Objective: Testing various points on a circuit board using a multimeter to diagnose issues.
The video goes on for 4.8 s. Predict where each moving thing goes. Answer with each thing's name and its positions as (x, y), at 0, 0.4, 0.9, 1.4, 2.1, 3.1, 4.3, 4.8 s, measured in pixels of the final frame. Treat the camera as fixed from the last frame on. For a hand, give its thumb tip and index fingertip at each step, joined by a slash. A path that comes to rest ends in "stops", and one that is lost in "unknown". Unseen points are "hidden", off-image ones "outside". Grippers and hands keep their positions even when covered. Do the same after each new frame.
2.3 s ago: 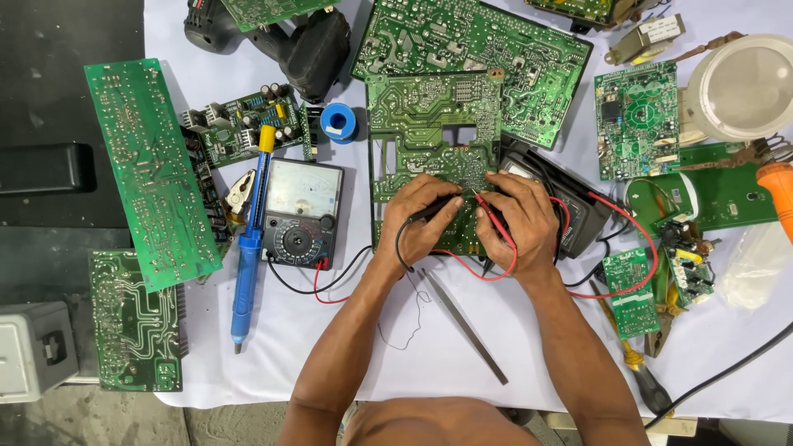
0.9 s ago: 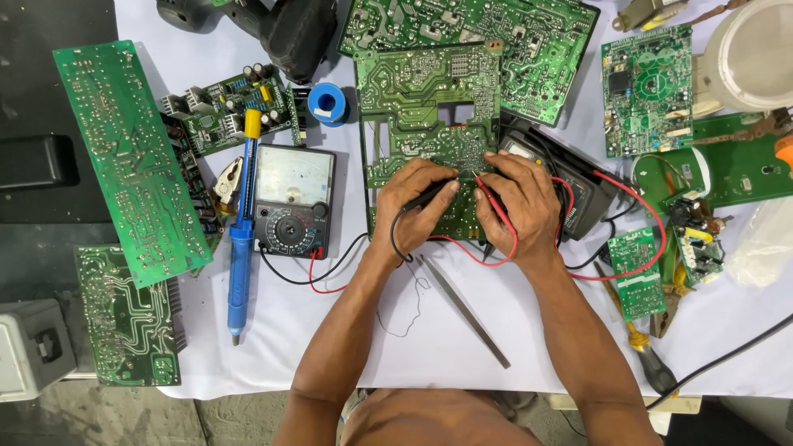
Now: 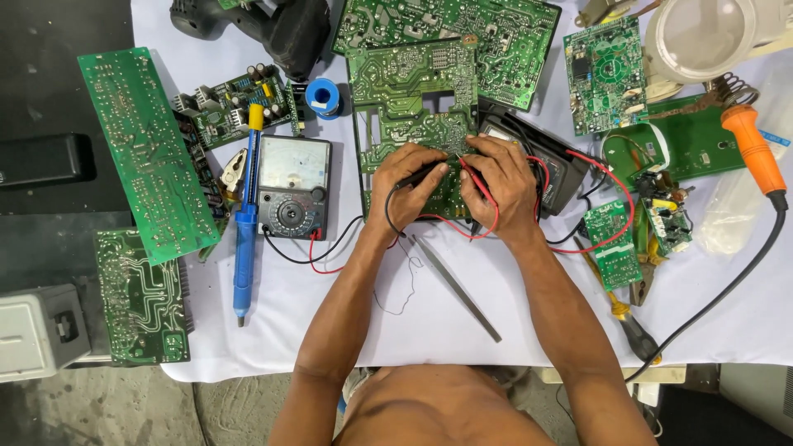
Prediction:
right hand: (462, 168)/(462, 160) (464, 163)/(464, 155) (465, 161)/(465, 153) (463, 159)/(463, 151) (463, 158)/(464, 151) (466, 157)/(466, 152) (468, 155)/(469, 149) (474, 154)/(473, 150)

